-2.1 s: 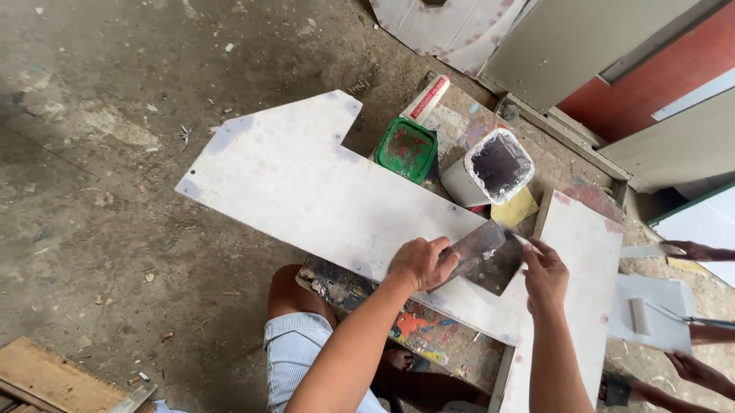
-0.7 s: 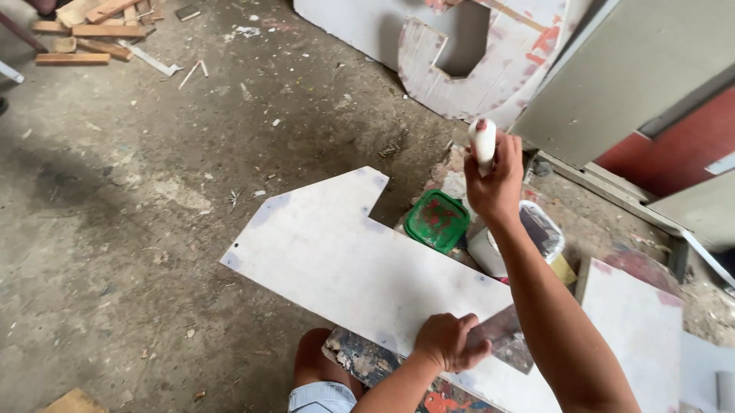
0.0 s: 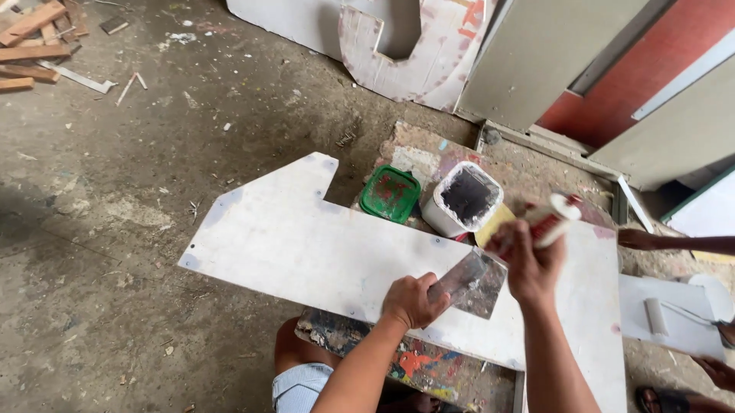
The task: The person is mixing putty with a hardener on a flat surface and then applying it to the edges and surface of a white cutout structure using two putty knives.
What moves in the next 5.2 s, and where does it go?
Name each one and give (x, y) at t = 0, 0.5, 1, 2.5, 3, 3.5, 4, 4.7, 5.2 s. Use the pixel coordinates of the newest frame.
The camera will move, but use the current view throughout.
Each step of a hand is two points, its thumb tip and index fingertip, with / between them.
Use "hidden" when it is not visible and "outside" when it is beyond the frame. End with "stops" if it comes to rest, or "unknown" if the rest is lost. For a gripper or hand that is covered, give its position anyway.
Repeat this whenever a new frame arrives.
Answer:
long narrow metal putty knife: (457, 279) (453, 278) (450, 281) (453, 280) (456, 277) (455, 277) (446, 287) stops
wide dark square metal scraper: (480, 287) (480, 287) (480, 287) (484, 283) (481, 284) (547, 231) (422, 210) hidden hidden
white and red hardener tube: (544, 223) (539, 318) (521, 318) (560, 322) stops
white square tub of putty: (463, 200) (463, 200) (463, 200) (463, 200) (463, 200) (463, 200) (463, 200) (487, 180) (488, 181)
right hand: (516, 223)/(522, 208) (541, 306)/(539, 291) (513, 315)/(513, 300) (474, 294)/(502, 258) (472, 293)/(482, 248) (556, 231)/(564, 217) (419, 213)/(407, 196) (408, 186)/(395, 171) (400, 194)/(389, 189)

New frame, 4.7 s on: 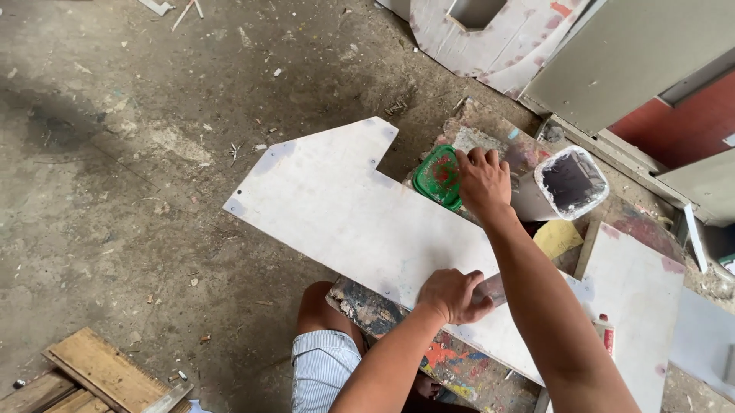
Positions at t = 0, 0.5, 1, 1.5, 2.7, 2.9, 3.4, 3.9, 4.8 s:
long narrow metal putty knife: (487, 293) (487, 291) (491, 291) (503, 288) outside outside outside outside outside
wide dark square metal scraper: hidden hidden hidden (560, 233) outside outside outside outside outside
white and red hardener tube: (604, 336) (604, 336) (604, 336) (604, 336) (604, 336) (604, 336) (604, 336) (604, 336) (606, 358)
left hand: (494, 303)/(474, 292) (491, 302)/(474, 291) (493, 301)/(472, 292) (496, 303)/(475, 294) outside outside outside outside (437, 406)/(452, 407)
right hand: (468, 174)/(458, 155) (459, 181)/(447, 173) (468, 193)/(450, 184) (567, 229)/(549, 212) outside outside outside outside (606, 391)/(626, 385)

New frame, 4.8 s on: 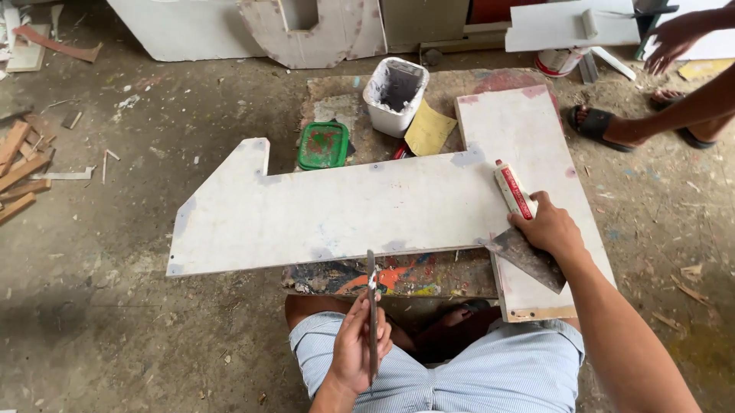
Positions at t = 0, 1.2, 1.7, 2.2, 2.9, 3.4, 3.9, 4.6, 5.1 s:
long narrow metal putty knife: (372, 315) (421, 275) (471, 285) (478, 276) (502, 323) (490, 323) (445, 284) (448, 280) (455, 284)
wide dark square metal scraper: (528, 259) (701, 313) (573, 338) (511, 319) (517, 288) (512, 275) (597, 281) (474, 295) (481, 290)
white and red hardener tube: (513, 193) (354, 202) stops
left hand: (368, 304)/(380, 298) (418, 277)/(413, 264) (459, 284)/(455, 268) (486, 295)/(487, 297) (482, 289)/(491, 288) (470, 290)/(479, 292) (437, 278)/(431, 261) (452, 293)/(447, 273) (459, 297)/(457, 276)
right hand: (509, 214)/(531, 201) (728, 303)/(720, 293) (588, 324)/(590, 308) (518, 295)/(516, 289) (536, 313)/(522, 285) (528, 311)/(502, 290) (628, 275)/(619, 255) (489, 310)/(467, 272) (500, 313)/(468, 273)

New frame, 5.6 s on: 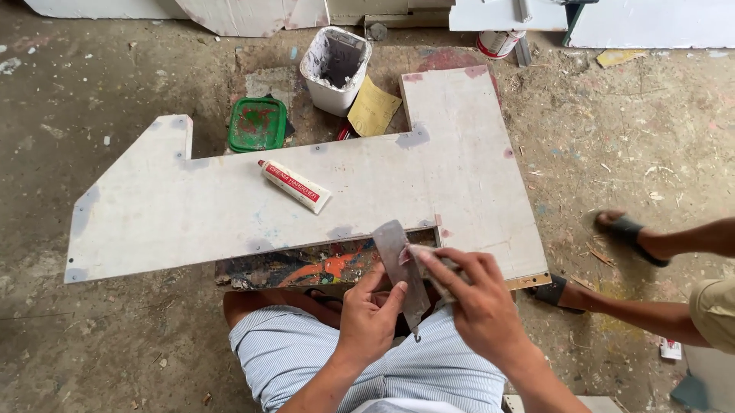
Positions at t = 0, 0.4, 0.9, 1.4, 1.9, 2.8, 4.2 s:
long narrow metal putty knife: (402, 273) (398, 270) (417, 302) (415, 306) (390, 291) (400, 275) (392, 256)
wide dark square metal scraper: (433, 266) (428, 287) (462, 269) (461, 261) (476, 262) (450, 320) (436, 290)
left hand: (406, 285)/(402, 263) (404, 285)/(403, 262) (414, 301)/(416, 264) (408, 305)/(415, 268) (383, 291)/(389, 254) (385, 264)/(384, 262) (398, 268)/(400, 260)
right hand: (454, 293)/(419, 261) (456, 303)/(414, 270) (480, 292)/(441, 277) (468, 291)/(437, 277) (488, 280)/(455, 264) (445, 304)/(444, 320) (440, 276)/(445, 259)

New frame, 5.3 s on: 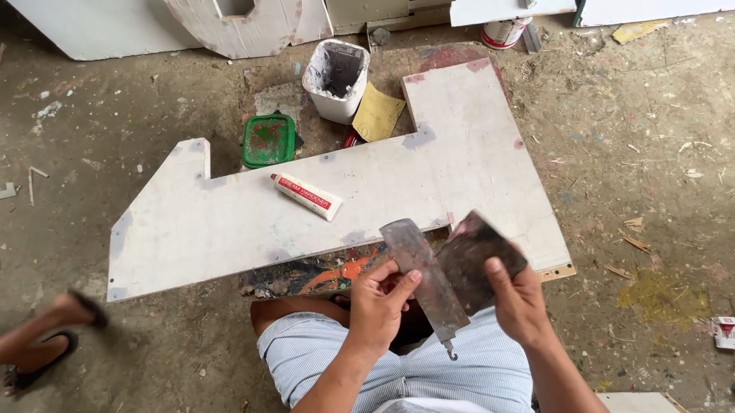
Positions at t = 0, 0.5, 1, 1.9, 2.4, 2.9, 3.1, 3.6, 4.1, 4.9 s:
long narrow metal putty knife: (425, 280) (383, 257) (407, 264) (403, 255) (401, 255) (413, 276) (430, 284) (422, 286) (407, 256) (392, 244)
wide dark square metal scraper: (478, 262) (500, 259) (449, 257) (440, 255) (435, 258) (458, 262) (466, 261) (461, 249) (491, 231) (479, 228)
left hand: (417, 274)/(419, 267) (366, 247)/(374, 251) (413, 270)/(409, 252) (408, 269)/(406, 260) (407, 271)/(405, 260) (418, 282)/(419, 256) (429, 291)/(431, 263) (418, 288)/(424, 258) (408, 273)/(410, 246) (399, 254)/(395, 237)
right hand: (491, 266)/(476, 255) (521, 252)/(508, 257) (449, 260)/(432, 233) (447, 280)/(421, 250) (451, 283)/(418, 249) (486, 286)/(437, 268) (470, 278)/(452, 272) (459, 273)/(444, 267) (503, 248)/(504, 225) (481, 252)/(469, 214)

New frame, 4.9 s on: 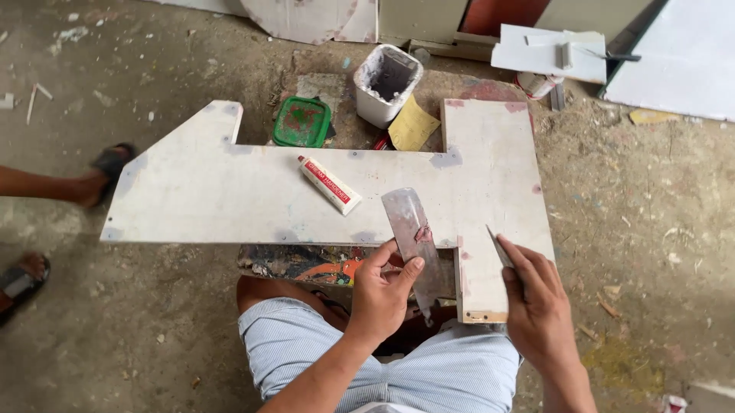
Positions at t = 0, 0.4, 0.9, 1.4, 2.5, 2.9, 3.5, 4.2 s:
long narrow metal putty knife: (416, 250) (421, 249) (418, 251) (415, 251) (429, 292) (419, 290) (433, 258) (435, 299)
wide dark square metal scraper: (502, 255) (445, 266) (443, 277) (440, 279) (479, 261) (483, 260) (470, 300) (551, 259)
left hand: (422, 261)/(420, 244) (421, 268)/(423, 256) (420, 271)/(422, 254) (418, 272)/(418, 254) (428, 295)/(434, 267) (414, 291)/(423, 267) (442, 287)/(445, 265) (431, 295)/(439, 286)
right hand: (498, 278)/(496, 240) (452, 299)/(441, 254) (455, 300)/(437, 256) (450, 300)/(434, 258) (481, 291)/(456, 278) (488, 296)/(454, 277) (493, 280)/(486, 268) (584, 263)/(587, 241)

